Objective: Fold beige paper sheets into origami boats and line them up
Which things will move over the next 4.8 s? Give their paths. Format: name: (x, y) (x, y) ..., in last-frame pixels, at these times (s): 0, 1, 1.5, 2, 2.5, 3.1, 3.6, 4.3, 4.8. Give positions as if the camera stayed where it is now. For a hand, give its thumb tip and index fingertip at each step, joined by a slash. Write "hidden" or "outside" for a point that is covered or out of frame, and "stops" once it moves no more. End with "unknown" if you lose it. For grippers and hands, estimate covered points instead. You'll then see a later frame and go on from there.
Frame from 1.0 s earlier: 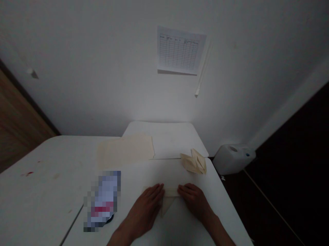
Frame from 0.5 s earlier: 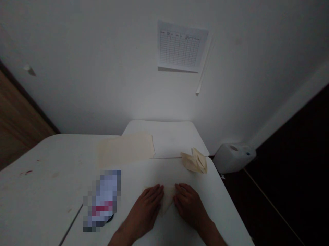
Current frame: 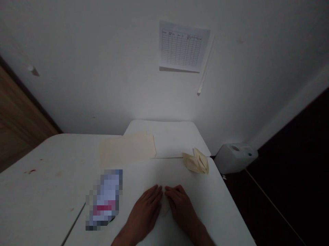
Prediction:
folded beige paper: (164, 200) (164, 197) (164, 198) (165, 196) (166, 180) (167, 188) (165, 187) (163, 187) (162, 184)
left hand: (159, 206)/(165, 193) (156, 208)/(158, 192) (151, 198)/(152, 194) (150, 192)/(155, 186) (152, 182)/(154, 182) (152, 201)/(157, 192) (156, 203)/(159, 192) (152, 191)/(153, 190) (151, 191)/(152, 185)
right hand: (169, 198)/(163, 194) (179, 201)/(170, 190) (183, 197)/(178, 192) (178, 191)/(177, 184) (180, 179)/(179, 181) (181, 196)/(178, 193) (175, 205)/(169, 194) (172, 192)/(170, 194) (166, 194)/(158, 190)

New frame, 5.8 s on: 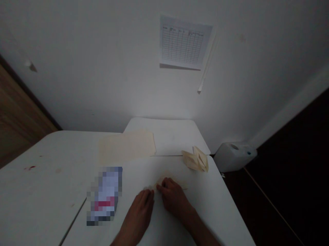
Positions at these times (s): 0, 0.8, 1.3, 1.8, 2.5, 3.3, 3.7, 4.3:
folded beige paper: (160, 181) (160, 181) (160, 180) (160, 181) (165, 191) (171, 184) stops
left hand: (148, 204)/(156, 195) (150, 207)/(154, 196) (150, 209)/(153, 197) (149, 210)/(152, 199) (148, 199)/(157, 192) (168, 188)/(167, 190) (167, 186)/(167, 188) (167, 184)/(168, 185)
right hand: (163, 192)/(156, 189) (163, 194)/(155, 186) (163, 194)/(154, 187) (163, 194)/(153, 186) (179, 186)/(177, 179) (177, 182)/(172, 174) (178, 180)/(173, 170) (177, 180)/(173, 177)

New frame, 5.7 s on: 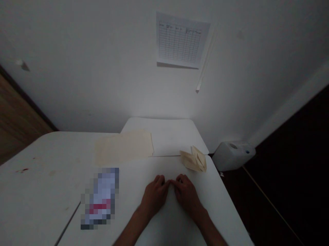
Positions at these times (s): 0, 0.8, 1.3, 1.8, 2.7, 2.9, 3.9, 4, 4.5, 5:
folded beige paper: (170, 186) (171, 185) (171, 186) (165, 187) (165, 184) (166, 182) (162, 187) (162, 185) (160, 182) (160, 181)
left hand: (166, 188)/(170, 183) (165, 187)/(169, 184) (164, 187)/(169, 183) (162, 196)/(161, 190) (156, 197)/(160, 193) (158, 198)/(162, 191) (155, 181)/(159, 175) stops
right hand: (176, 186)/(169, 182) (180, 188)/(174, 181) (182, 189)/(176, 181) (182, 187)/(177, 182) (171, 189)/(173, 181) (167, 188)/(166, 189) (171, 181)/(168, 178) (171, 179)/(168, 176) stops

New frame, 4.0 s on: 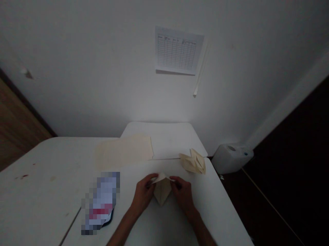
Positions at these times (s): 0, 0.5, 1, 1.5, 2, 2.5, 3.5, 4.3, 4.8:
folded beige paper: (162, 189) (161, 185) (161, 184) (165, 197) (165, 194) (164, 195) (163, 189) (165, 191) (162, 203)
left hand: (154, 184)/(159, 176) (153, 181)/(158, 177) (154, 183)/(158, 178) (160, 188)/(164, 183) (160, 182)/(161, 180) (160, 181)/(160, 183) (157, 178)/(158, 181) (158, 181)/(158, 184) (160, 182)/(160, 186)
right hand: (171, 182)/(169, 179) (172, 181)/(167, 176) (173, 183)/(168, 177) (170, 178)/(170, 174) (170, 177)/(171, 174) (171, 176)/(170, 180) (170, 177)/(168, 179) (171, 179)/(169, 182) (168, 187)/(167, 193)

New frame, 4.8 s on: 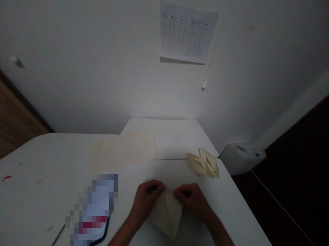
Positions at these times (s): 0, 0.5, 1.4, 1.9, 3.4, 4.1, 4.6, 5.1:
folded beige paper: (168, 213) (168, 205) (174, 193) stops
left hand: (165, 186)/(165, 191) (164, 183)/(164, 182) (168, 199)/(175, 192) (167, 200)/(174, 191) (167, 201)/(173, 185) (167, 201)/(173, 186) (164, 200)/(172, 185) (167, 197)/(173, 185)
right hand: (174, 193)/(173, 199) (177, 189)/(177, 196) (181, 184)/(180, 188) (180, 185)/(178, 186) (193, 203)/(184, 192) (182, 190)/(181, 195) (176, 207)/(180, 191) (178, 204)/(180, 193)

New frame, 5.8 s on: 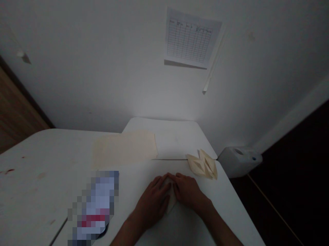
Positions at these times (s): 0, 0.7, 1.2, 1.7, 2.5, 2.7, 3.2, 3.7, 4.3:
folded beige paper: (172, 195) (166, 193) (165, 193) (169, 195) (171, 192) (172, 195) (171, 189) (169, 189) (168, 192)
left hand: (165, 197)/(173, 185) (156, 205)/(162, 192) (149, 209)/(156, 195) (162, 193)/(169, 186) (166, 204)/(170, 187) (166, 212)/(172, 191) (169, 208)/(173, 199) (162, 207)/(170, 204) (159, 204)/(167, 195)
right hand: (175, 184)/(167, 174) (174, 186)/(167, 174) (174, 185)/(167, 174) (174, 185)/(167, 174) (181, 190)/(179, 190) (182, 191)/(178, 189) (182, 199)/(174, 193) (182, 198)/(174, 192) (177, 203)/(170, 199)

